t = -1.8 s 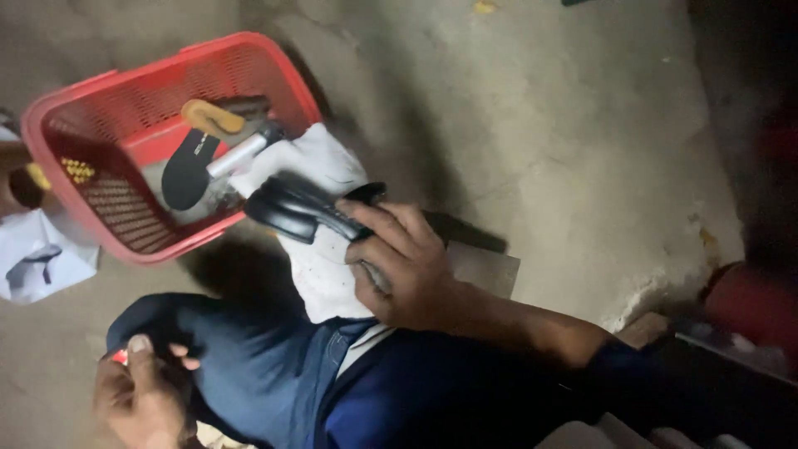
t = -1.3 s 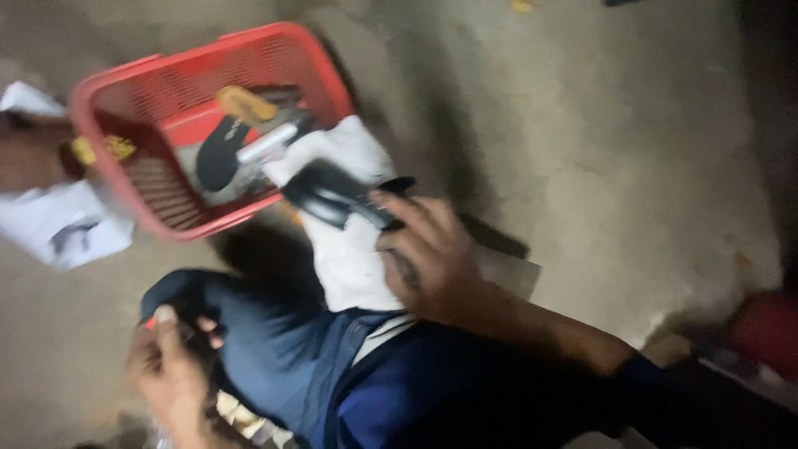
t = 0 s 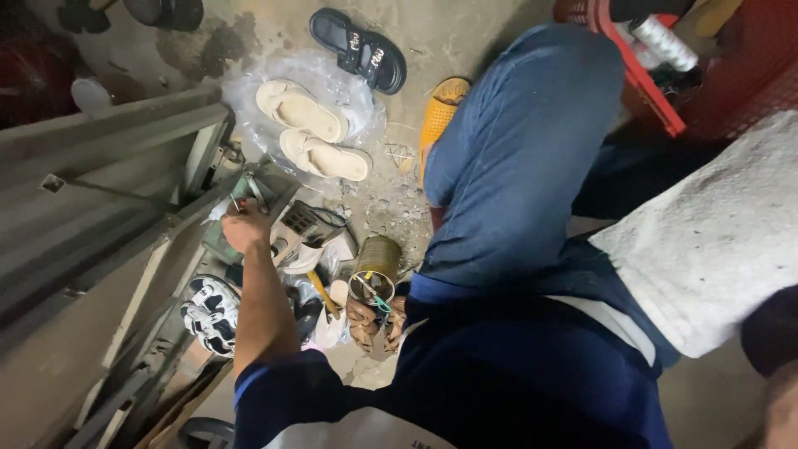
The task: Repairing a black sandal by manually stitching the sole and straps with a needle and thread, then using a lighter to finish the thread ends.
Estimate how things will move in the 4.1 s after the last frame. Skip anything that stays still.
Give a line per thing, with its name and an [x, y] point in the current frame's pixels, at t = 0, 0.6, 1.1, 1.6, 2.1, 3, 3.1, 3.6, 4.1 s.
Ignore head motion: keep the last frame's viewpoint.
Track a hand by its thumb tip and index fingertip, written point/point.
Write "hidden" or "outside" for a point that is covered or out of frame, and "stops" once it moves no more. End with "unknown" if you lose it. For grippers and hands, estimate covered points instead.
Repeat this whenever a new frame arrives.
black sandal with metal lettering: hidden [795, 320] outside outside outside [746, 217] [749, 220] [766, 233] [783, 240]
stitching awl with wooden handle: hidden hidden [359, 186] [476, 164] [752, 186] [646, 158] [643, 165] [652, 172] [643, 181]
small lighter with red tip: [239, 205] [257, 199] stops
left hand: [250, 203]/[246, 207] [251, 197]/[236, 206] [330, 118]/[337, 106] [513, 150]/[512, 132] [775, 243]/outside [667, 190]/[647, 193] [671, 193]/[652, 195] [680, 213]/[660, 191] [666, 215]/[663, 159]

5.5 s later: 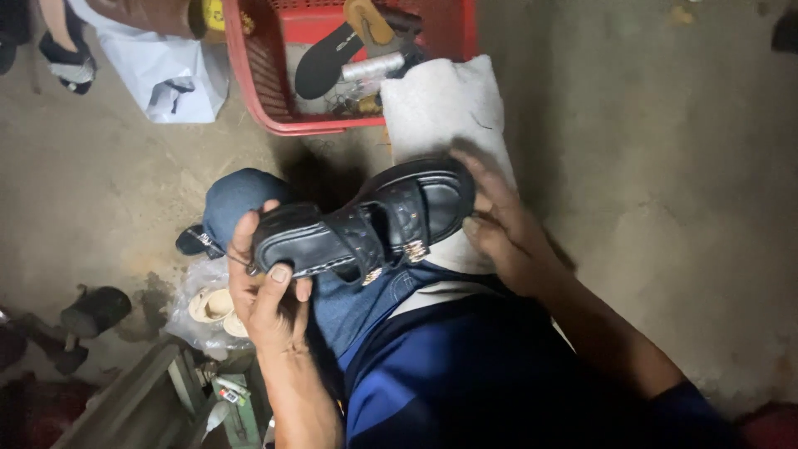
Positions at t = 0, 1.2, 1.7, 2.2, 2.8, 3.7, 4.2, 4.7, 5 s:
black sandal with metal lettering: [364, 224] [146, 242] [196, 311] [220, 293] [206, 286] stops
black sandal with metal lettering: [198, 242] [198, 242] [198, 242] [198, 242] [210, 237] [208, 310] [233, 415] outside outside
stitching awl with wooden handle: [251, 267] hidden hidden [221, 341] [218, 341] [207, 338] [193, 418] [155, 431] [117, 448]
left hand: [283, 268]/[248, 218] [158, 304]/[167, 301] [200, 334]/[220, 331] [233, 330]/[233, 326] [228, 246]/[224, 246] [238, 320]/[234, 306] [229, 407]/[203, 350] [188, 410]/[161, 384] [144, 427]/[126, 406]
right hand: [466, 224]/[461, 156] [474, 168]/[460, 158] [438, 165]/[436, 155] [447, 158]/[445, 156] [491, 169]/[483, 176] [334, 359]/[299, 277] [368, 363]/[325, 339] [288, 417]/outside [244, 394]/[171, 439]

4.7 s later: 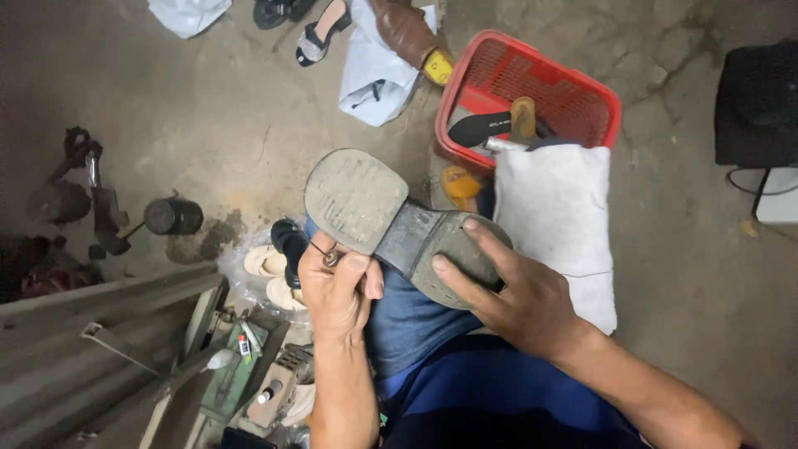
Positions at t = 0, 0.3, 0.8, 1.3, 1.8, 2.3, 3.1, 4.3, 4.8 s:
black sandal with metal lettering: [405, 233] [368, 231] [354, 233] [373, 219] [410, 202] [464, 198] [447, 199] [439, 160] [440, 161]
stitching awl with wooden handle: [329, 257] [295, 254] [309, 247] [321, 240] [363, 220] [364, 204] [342, 214] [410, 222] [412, 219]
left hand: [363, 254]/[355, 226] [325, 249]/[319, 228] [301, 256]/[298, 230] [307, 235]/[333, 230] [357, 200]/[363, 214] [388, 195]/[377, 168] [372, 203]/[355, 187] [440, 224]/[442, 219] [439, 224]/[441, 217]
right hand: [469, 279]/[430, 261] [431, 254]/[385, 245] [419, 243]/[379, 236] [473, 224]/[472, 179] [500, 201]/[486, 174] [518, 213]/[517, 185] [503, 220]/[504, 183] [495, 194]/[479, 177] [495, 195]/[481, 179]

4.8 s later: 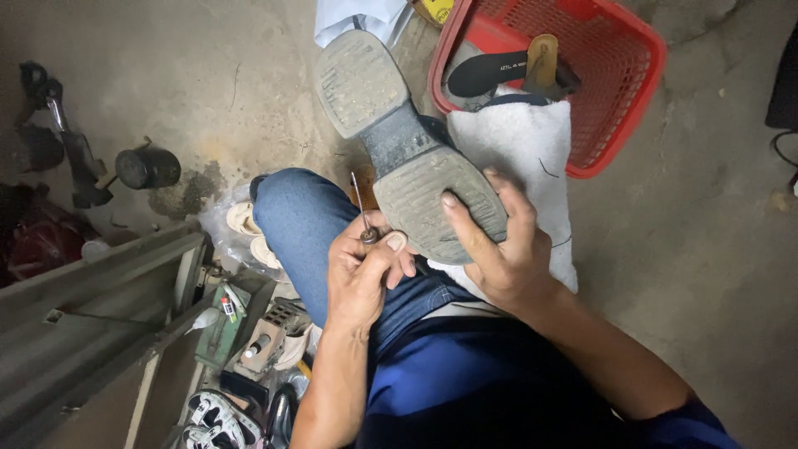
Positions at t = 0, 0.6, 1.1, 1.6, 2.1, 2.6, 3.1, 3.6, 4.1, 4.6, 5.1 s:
black sandal with metal lettering: [411, 150] [420, 149] [421, 150] [422, 151] [425, 150] [426, 150] [426, 152] [425, 163] [503, 197] [523, 211] [526, 208]
stitching awl with wooden handle: [368, 231] [373, 231] [375, 231] [377, 230] [379, 230] [379, 230] [379, 230] [375, 232] [330, 220] [414, 233] [439, 230]
left hand: [398, 240]/[404, 227] [404, 239]/[410, 226] [405, 239]/[411, 227] [405, 236]/[410, 226] [409, 236]/[414, 224] [409, 235]/[414, 225] [408, 236]/[412, 227] [405, 233]/[409, 224] [355, 228]/[340, 206] [418, 254]/[418, 223] [438, 250]/[446, 223]
right hand: [460, 222]/[443, 202] [469, 221]/[454, 200] [472, 219]/[454, 196] [471, 213]/[459, 190] [474, 216]/[461, 191] [473, 212]/[462, 187] [475, 214]/[461, 188] [465, 219]/[481, 170] [591, 216]/[584, 231] [600, 214]/[579, 201] [602, 211]/[574, 199]

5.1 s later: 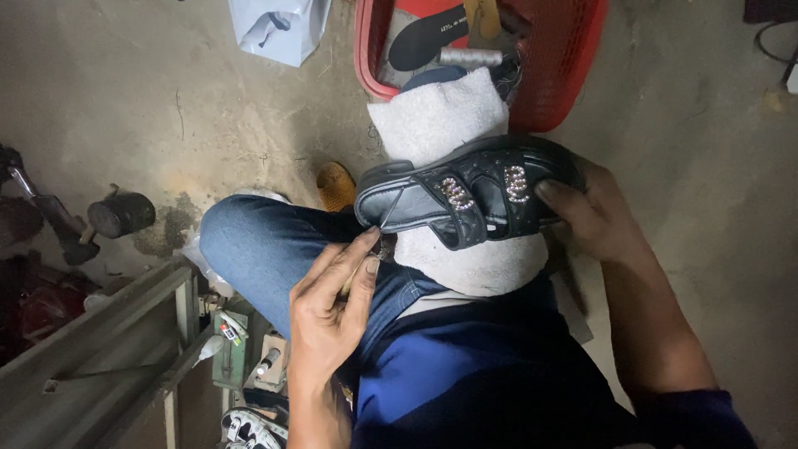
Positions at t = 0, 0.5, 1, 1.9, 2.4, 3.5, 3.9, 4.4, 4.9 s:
black sandal with metal lettering: [468, 193] [468, 192] [468, 189] [410, 266] [394, 282] [389, 278] [407, 279] [381, 274] [391, 287]
stitching awl with wooden handle: [368, 244] [369, 237] [365, 241] [316, 257] [321, 222] [341, 196] [331, 214] [315, 215] [272, 314]
left hand: [370, 265]/[374, 235] [371, 261]/[373, 228] [372, 259]/[374, 226] [328, 288]/[333, 265] [315, 266]/[325, 243] [337, 233]/[340, 223] [340, 236]/[344, 230] [332, 234]/[332, 230] [424, 249]/[402, 181]
right hand: [542, 183]/[516, 172] [541, 184]/[516, 172] [544, 193]/[514, 182] [426, 350]/[426, 253] [405, 358]/[395, 232] [408, 316]/[405, 243] [438, 355]/[416, 253] [465, 386]/[423, 248] [542, 56]/[264, 91]

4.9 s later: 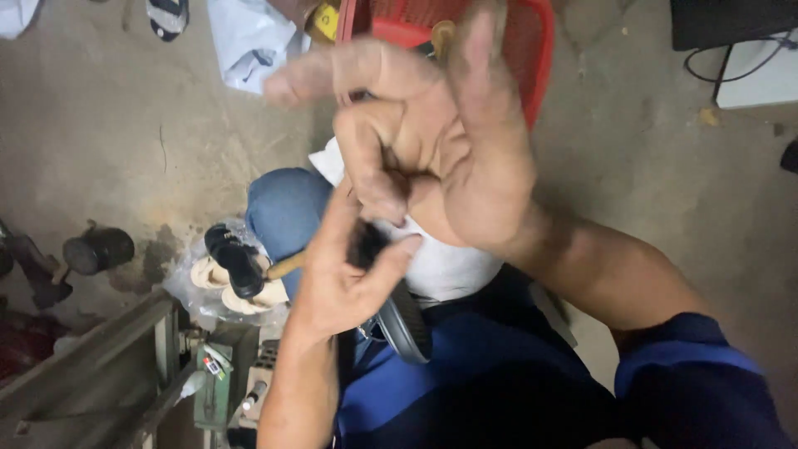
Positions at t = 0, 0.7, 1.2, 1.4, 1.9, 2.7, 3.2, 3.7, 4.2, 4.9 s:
black sandal with metal lettering: [393, 306] [393, 306] [393, 306] [393, 306] [393, 306] [379, 280] [385, 279] [386, 276] [408, 275] [368, 246]
stitching awl with wooden handle: [293, 264] [293, 264] [293, 264] [293, 264] [293, 241] [295, 241] [312, 240] [241, 323] [261, 290] hidden
length of black thread: hidden [406, 192] [396, 191] [375, 162] [376, 185] [380, 182] [390, 185] [332, 270] [314, 267] hidden
left hand: [413, 239]/[389, 179] [382, 215]/[388, 213] [337, 176]/[342, 172] [340, 188]/[339, 166] [330, 254]/[324, 243] [335, 252]/[327, 259] [343, 259]/[330, 267] [278, 312]/[255, 332] [324, 264]/[325, 253] [233, 356]/[244, 383]
right hand: [493, 39]/[280, 87] [436, 233]/[403, 156] [523, 231]/[500, 236] [446, 197]/[432, 186] [371, 233]/[362, 218] [391, 239]/[333, 226] [406, 237]/[348, 227] [403, 242]/[344, 220] [430, 366]/[421, 257] [383, 299]/[372, 211]

